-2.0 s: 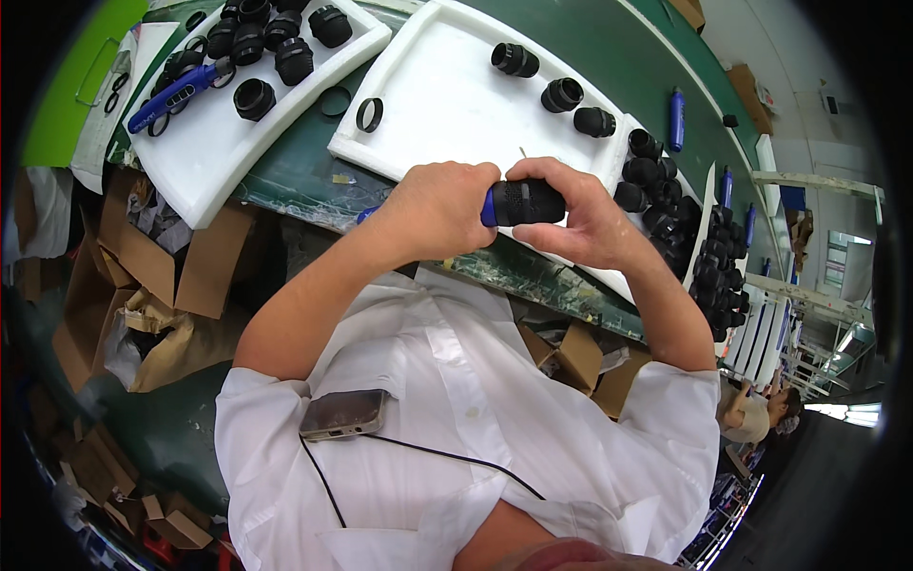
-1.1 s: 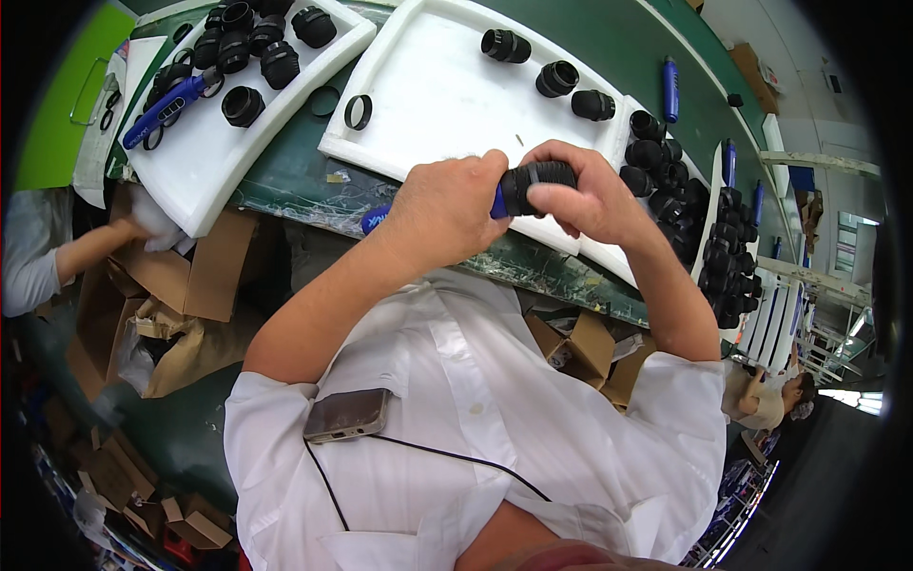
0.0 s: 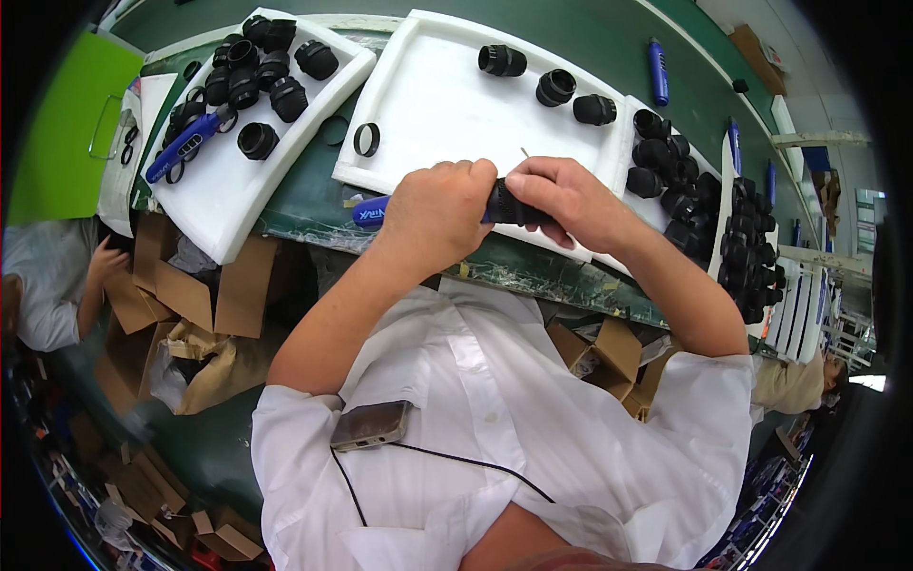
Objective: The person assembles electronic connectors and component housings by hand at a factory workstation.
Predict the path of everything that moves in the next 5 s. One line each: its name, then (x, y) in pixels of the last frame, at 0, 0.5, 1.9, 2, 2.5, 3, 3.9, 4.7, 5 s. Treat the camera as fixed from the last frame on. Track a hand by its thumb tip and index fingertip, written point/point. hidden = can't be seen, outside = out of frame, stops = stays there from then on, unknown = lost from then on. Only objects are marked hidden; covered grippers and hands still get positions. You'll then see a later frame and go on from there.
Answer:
blue microphone body: (425, 207) (426, 204) (479, 98) (451, 91) (388, 122) (384, 121) outside outside outside
black mesh microphone head: (524, 203) (522, 201) (565, 152) (546, 158) (475, 189) (459, 177) outside outside outside
blue microphone body: (658, 71) (658, 71) (658, 71) (658, 71) (658, 71) (658, 71) (658, 71) (299, 226) (267, 253)
left hand: (485, 222)/(476, 189) (480, 215)/(474, 189) (464, 141)/(425, 73) (411, 103)/(398, 77) (417, 102)/(400, 107) (382, 79)/(373, 80) (394, 162)/(390, 145) (296, 195)/(294, 179) (264, 233)/(257, 207)
right hand: (511, 210)/(512, 194) (509, 217)/(518, 181) (516, 181)/(542, 136) (497, 183)/(529, 131) (445, 207)/(468, 178) (435, 188)/(459, 166) outside (336, 187)/(307, 147) (347, 141)/(348, 134)

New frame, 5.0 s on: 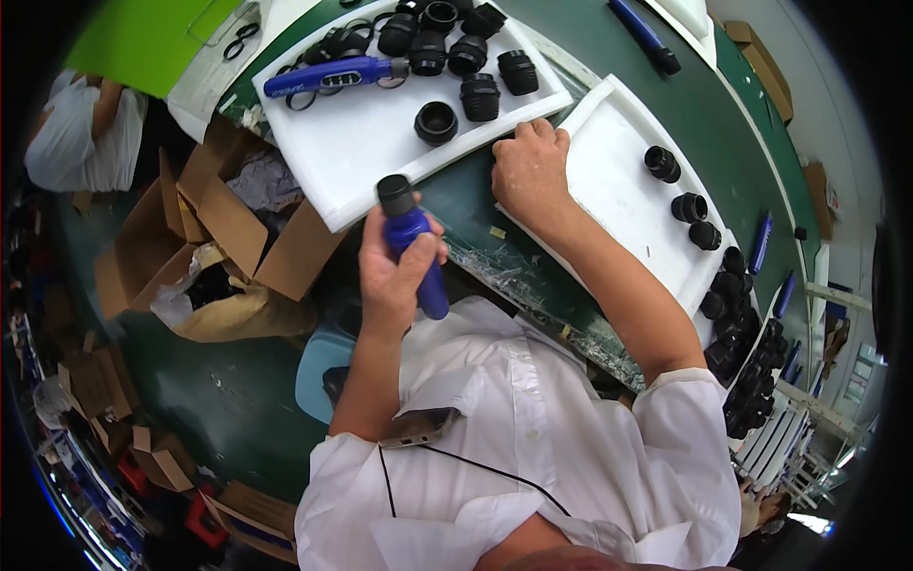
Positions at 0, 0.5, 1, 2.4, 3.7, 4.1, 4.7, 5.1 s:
blue microphone body: (415, 254) (487, 230) (477, 239) (455, 230) (483, 251) (470, 168) (467, 201) (498, 224)
black mesh microphone head: (662, 163) (662, 163) (662, 163) (634, 272) (634, 292) (607, 197) (656, 263) (665, 290)
thin black ring: (511, 144) (551, 230) (583, 263) hidden hidden hidden hidden hidden
left hand: (425, 234)/(411, 196) (546, 272)/(527, 213) (578, 289)/(569, 244) (587, 287)/(602, 239) (592, 310)/(598, 269) (596, 230)/(586, 194) (600, 260)/(608, 234) (596, 300)/(598, 274)
right hand: (504, 165)/(505, 156) (560, 247)/(567, 205) (619, 243)/(640, 189) (621, 299)/(625, 233) (615, 297)/(624, 273) (604, 273)/(618, 246) (638, 284)/(642, 240) (646, 312)/(656, 278)

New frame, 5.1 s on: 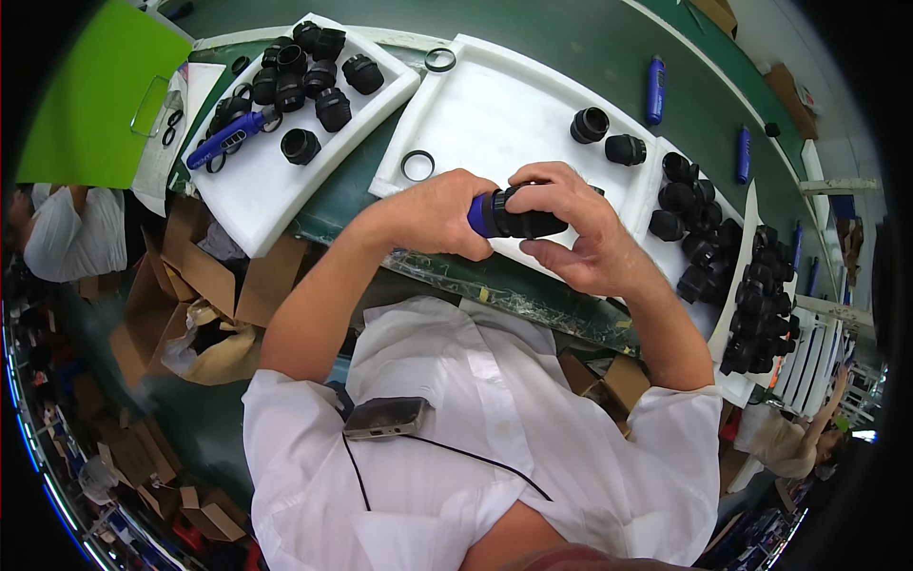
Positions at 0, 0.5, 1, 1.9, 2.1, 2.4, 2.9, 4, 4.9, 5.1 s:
black mesh microphone head: (529, 211) (537, 197) (537, 196) (541, 197) (540, 195) (539, 198) (540, 211) (564, 222) stops
left hand: (484, 251)/(486, 225) (510, 231)/(502, 190) (512, 226)/(496, 191) (512, 227)/(497, 194) (513, 230)/(500, 195) (509, 229)/(500, 195) (508, 233)/(502, 199) (506, 245)/(504, 210) (498, 217)/(506, 195) (504, 218)/(510, 196)
right hand: (530, 245)/(516, 202) (532, 209)/(529, 181) (538, 205)/(542, 172) (542, 221)/(544, 172) (542, 219)/(545, 169) (542, 227)/(545, 180) (537, 224)/(547, 189) (541, 254)/(543, 211) (551, 231)/(552, 195) (554, 222)/(560, 184)

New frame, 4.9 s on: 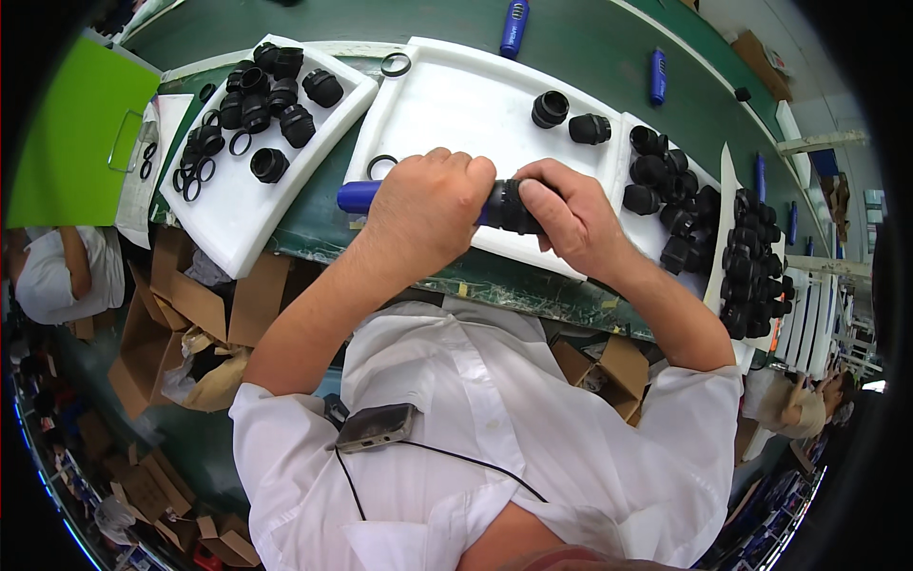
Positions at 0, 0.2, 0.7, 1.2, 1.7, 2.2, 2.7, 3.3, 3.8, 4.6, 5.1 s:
blue microphone body: (418, 201) (422, 202) (418, 203) (404, 177) (399, 164) (398, 157) (425, 87) (377, 132) (371, 137) (384, 149) (444, 40)
black mesh microphone head: (522, 207) (526, 203) (520, 201) (511, 195) (500, 191) (500, 195) (511, 152) (464, 180) (456, 193) (464, 188) (494, 74)
left hand: (465, 210)/(468, 187) (471, 211)/(473, 188) (473, 212)/(471, 186) (454, 184)/(461, 179) (452, 168)/(451, 170) (451, 162)/(452, 165) (407, 112)/(384, 67) (373, 80)/(378, 87) (372, 85)/(373, 89) (354, 95)/(352, 100) (359, 15)/(348, 13)
right hand: (516, 217)/(515, 181) (517, 207)/(521, 169) (505, 227)/(506, 189) (495, 217)/(494, 193) (481, 209)/(495, 184) (479, 205)/(481, 208) (473, 174)/(489, 141) (433, 195)/(456, 159) (431, 216)/(438, 190) (438, 211)/(446, 178) (467, 84)/(480, 70)

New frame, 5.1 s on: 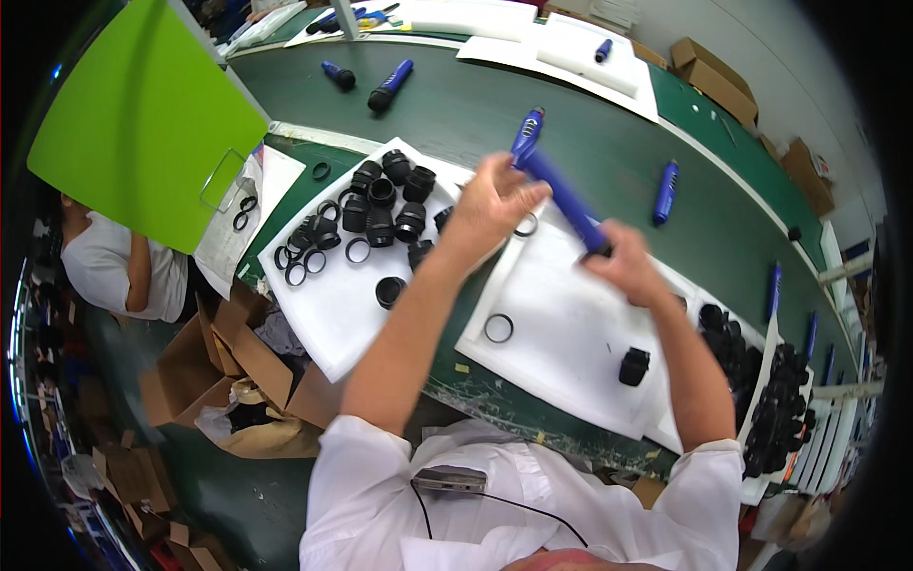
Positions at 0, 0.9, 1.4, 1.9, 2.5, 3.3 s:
blue microphone body: (561, 197) (581, 128) stops
black mesh microphone head: (605, 253) (600, 159) stops
blue microphone body: (526, 136) (437, 116) (281, 333) (264, 352) (270, 378) (423, 383)
blue microphone body: (665, 191) (651, 195) (746, 249) (672, 137) (325, 271) (358, 257)
blue microphone body: (773, 290) (773, 290) (742, 277) (679, 149) (340, 306) (369, 286)
left hand: (507, 173)/(493, 163) (446, 101)/(439, 101) (271, 315)/(273, 301) (259, 351)/(258, 317) (252, 379)/(270, 331) (451, 399)/(434, 352)
right hand: (581, 258)/(592, 242) (647, 184)/(657, 195) (737, 245)/(739, 252) (672, 166)/(674, 144) (375, 293)/(353, 284) (516, 331)/(511, 322)

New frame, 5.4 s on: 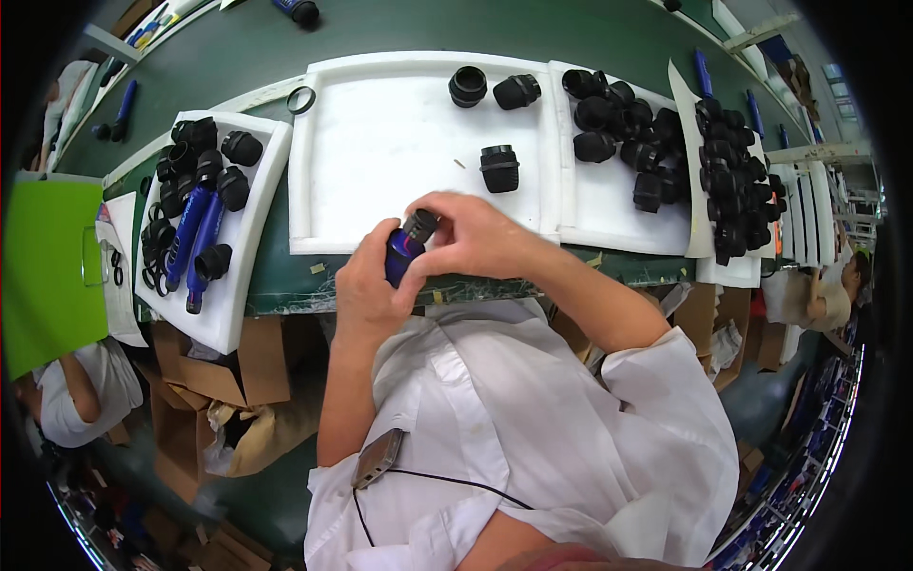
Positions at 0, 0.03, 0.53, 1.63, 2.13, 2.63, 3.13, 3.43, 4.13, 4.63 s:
blue microphone body: (405, 253) (398, 250) (392, 248) (408, 263) (417, 246) (401, 254) (392, 255) (382, 257) stops
black mesh microphone head: (499, 168) (499, 168) (472, 205) (451, 236) (468, 216) (453, 230) (463, 218) (461, 219) (456, 220) (460, 207)
left hand: (418, 258)/(391, 220) (412, 257)/(385, 221) (416, 263)/(391, 215) (440, 275)/(419, 241) (450, 253)/(427, 219) (448, 275)/(431, 239) (454, 262)/(427, 229) (450, 258)/(424, 226) (448, 257)/(421, 226) (447, 247)/(425, 213)
right hand: (424, 257)/(425, 208) (431, 243)/(439, 189) (486, 218)/(461, 162) (462, 256)/(440, 203) (466, 240)/(460, 195) (480, 254)/(448, 209) (466, 230)/(472, 193) (466, 241)/(467, 190) (463, 242)/(462, 195) (447, 217)/(458, 191)

